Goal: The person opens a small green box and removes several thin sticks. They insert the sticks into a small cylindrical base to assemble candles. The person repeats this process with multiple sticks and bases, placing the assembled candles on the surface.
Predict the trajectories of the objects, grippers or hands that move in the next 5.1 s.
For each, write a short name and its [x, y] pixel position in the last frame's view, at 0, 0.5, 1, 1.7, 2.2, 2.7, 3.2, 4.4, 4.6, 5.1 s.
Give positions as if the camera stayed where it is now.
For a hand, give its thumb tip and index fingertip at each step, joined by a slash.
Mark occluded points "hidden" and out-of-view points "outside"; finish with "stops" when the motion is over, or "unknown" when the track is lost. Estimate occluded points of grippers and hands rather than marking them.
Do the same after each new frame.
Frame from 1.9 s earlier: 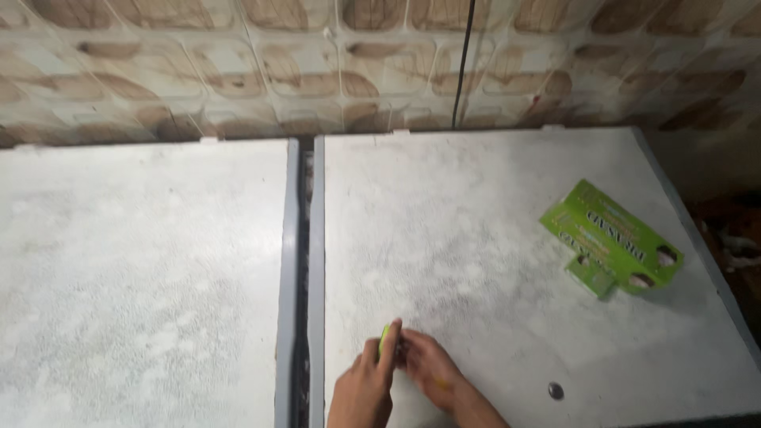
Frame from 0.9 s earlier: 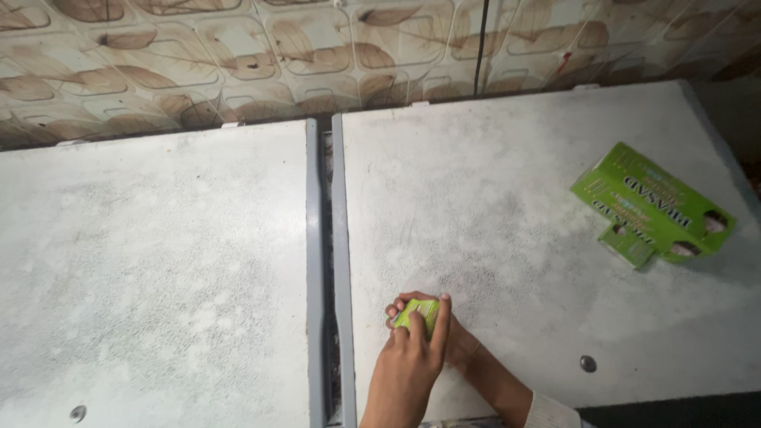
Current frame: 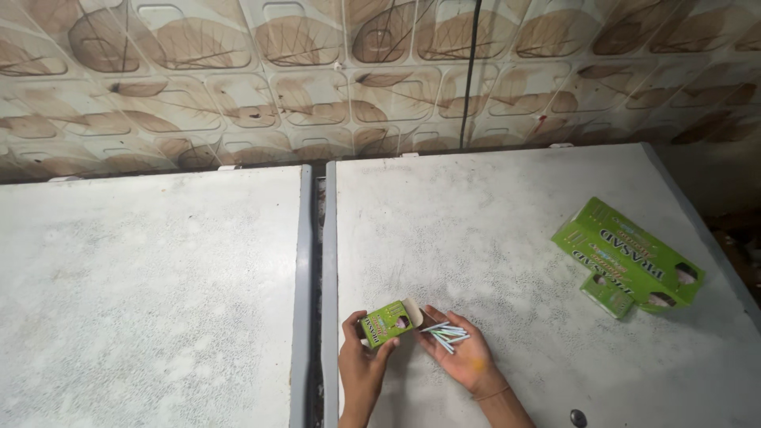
small green candle box: [388, 323] [394, 316] [396, 324] [424, 326] [424, 335] [388, 339] [461, 324] [408, 325] stops
bunch of thin striped candles: [446, 335] [486, 322] [467, 323] [464, 311] stops
blue striped candle: hidden hidden hidden hidden hidden hidden [513, 339] [456, 375] stops
left hand: [397, 339]/[362, 312] [386, 342]/[374, 299] [375, 349]/[385, 304] [414, 351]/[432, 308] [415, 368]/[432, 318] [383, 370]/[371, 334] [461, 358]/[450, 322] [443, 384]/[435, 373] [440, 389]/[436, 386] [432, 391]/[431, 383]
right hand: [450, 313]/[427, 313] [490, 307]/[468, 306] [491, 321]/[477, 319] [440, 329]/[432, 325] [465, 322]/[454, 329] [485, 342]/[476, 315] [507, 345]/[522, 320] [465, 383]/[466, 376] [477, 385]/[477, 377] [483, 374]/[479, 366]

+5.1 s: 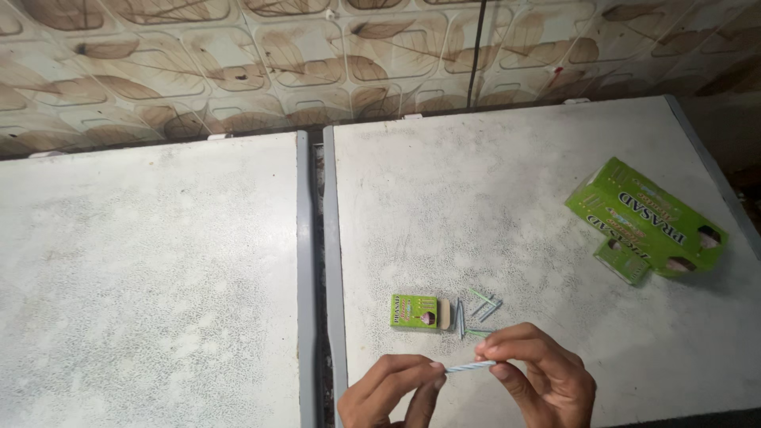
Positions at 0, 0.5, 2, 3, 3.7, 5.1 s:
small green candle box: [415, 313] [420, 323] [422, 327] [417, 347] [440, 382] [407, 289]
blue striped candle: [468, 366] [455, 322] hidden hidden hidden hidden
left hand: [441, 378]/[439, 371] [423, 350]/[420, 295] [425, 350]/[414, 306] [426, 353]/[417, 322] [426, 379]/[428, 373] [421, 310]/[418, 291]
right hand: [494, 360]/[490, 352] [470, 324]/[470, 320] [446, 329]/[450, 318] [440, 335]/[445, 329] [445, 349]/[448, 343] [483, 299]/[487, 296]

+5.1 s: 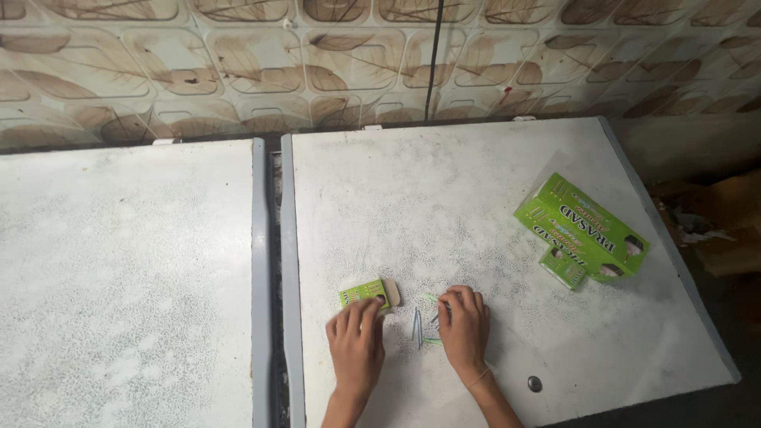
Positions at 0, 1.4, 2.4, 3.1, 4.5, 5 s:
green striped candle: [433, 297] [407, 287] hidden hidden hidden hidden
pale striped candle: hidden hidden hidden [409, 319] [404, 293] hidden
left hand: [378, 317]/[376, 299] [371, 311]/[348, 269] [415, 343]/[409, 317] [389, 341]/[398, 305] [365, 328]/[349, 300] [348, 322]/[338, 287]
right hand: [439, 303]/[442, 300] [417, 282]/[415, 278] [429, 323]/[426, 308] [423, 332]/[424, 310] [414, 296]/[416, 292] [394, 292]/[384, 279]

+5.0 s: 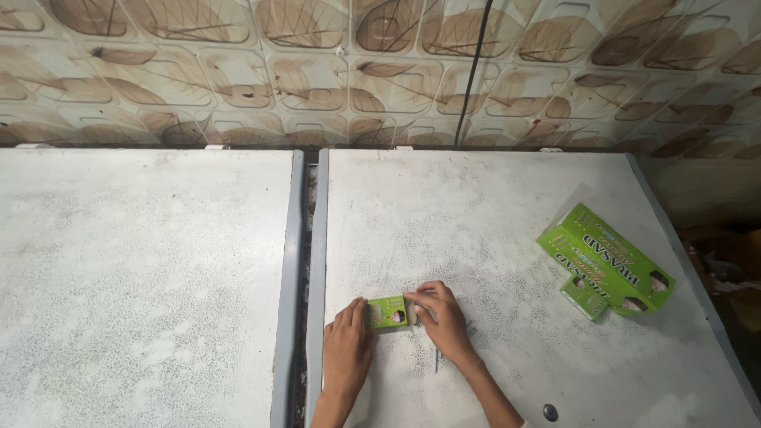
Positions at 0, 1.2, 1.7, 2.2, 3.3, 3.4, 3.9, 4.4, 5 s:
blue striped candle: hidden [435, 354] [433, 355] [445, 358] [438, 352] [433, 351] [432, 346] [426, 311] [416, 312]
left hand: [369, 335]/[362, 300] [422, 359]/[426, 341] [419, 358]/[417, 349] [432, 364]/[429, 360] [421, 350]/[414, 333] [418, 349]/[410, 332] [415, 346]/[405, 327] [377, 350]/[354, 313] [382, 353]/[357, 319]
right hand: [415, 309]/[406, 296] [433, 355]/[433, 345] [442, 347]/[449, 353] [454, 357]/[457, 351] [434, 359]/[437, 347] [435, 358]/[438, 349] [448, 349]/[452, 339] [433, 305]/[434, 301] [417, 313]/[418, 308]

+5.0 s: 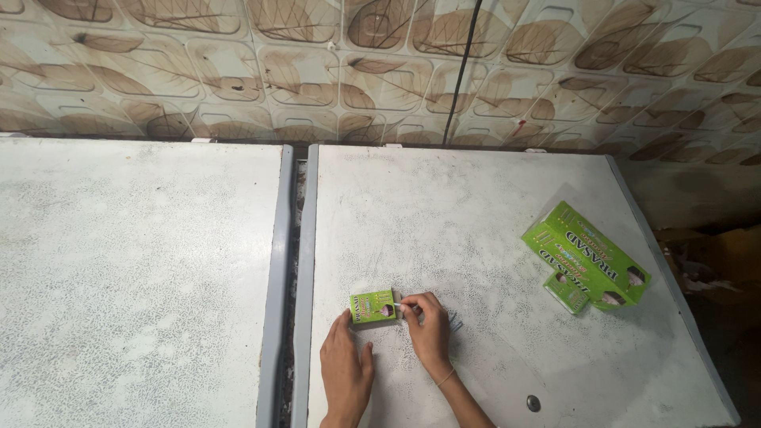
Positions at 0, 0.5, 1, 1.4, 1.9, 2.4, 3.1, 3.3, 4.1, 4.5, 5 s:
blue striped candle: hidden hidden hidden [446, 347] [451, 333] [452, 332] [444, 330] [443, 330] [439, 331] [433, 322] [410, 304]
left hand: [368, 346]/[344, 312] [368, 346]/[346, 313] [405, 352]/[403, 332] [419, 349]/[423, 327] [444, 346]/[427, 321] [438, 346]/[426, 328] [434, 324]/[420, 294] [431, 330]/[416, 299] [427, 335]/[410, 302] [419, 334]/[398, 300] [362, 339]/[338, 309]
right hand: [403, 308]/[404, 303] [411, 315]/[404, 302] [467, 327]/[461, 319] [459, 346]/[456, 338] [451, 348]/[445, 345] [452, 344]/[448, 341] [455, 338]/[455, 335] [456, 336]/[459, 332] [450, 340]/[461, 328] [454, 328]/[458, 322] [418, 305]/[418, 300]

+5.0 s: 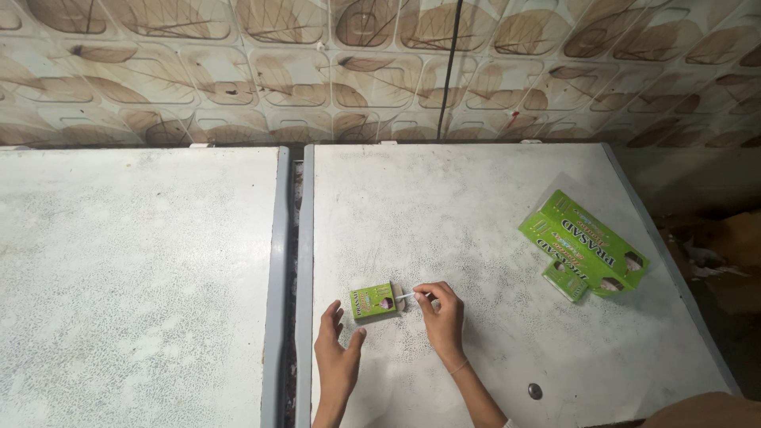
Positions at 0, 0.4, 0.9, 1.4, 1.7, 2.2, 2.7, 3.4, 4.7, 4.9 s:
left hand: [361, 330]/[337, 303] [367, 329]/[345, 303] [369, 330]/[345, 304] [370, 333]/[344, 296] [367, 335]/[346, 300] [373, 331]/[351, 301] [375, 337]/[371, 311] [369, 326]/[372, 297] [432, 370]/[429, 344] [431, 362]/[432, 350]
right hand: [416, 295]/[416, 290] [403, 299]/[400, 293] [398, 306]/[395, 298] [404, 306]/[407, 303] [409, 310]/[406, 301] [409, 308]/[403, 301] [391, 304]/[390, 310] [437, 310]/[435, 303] [460, 362]/[461, 358] [452, 360]/[452, 357]

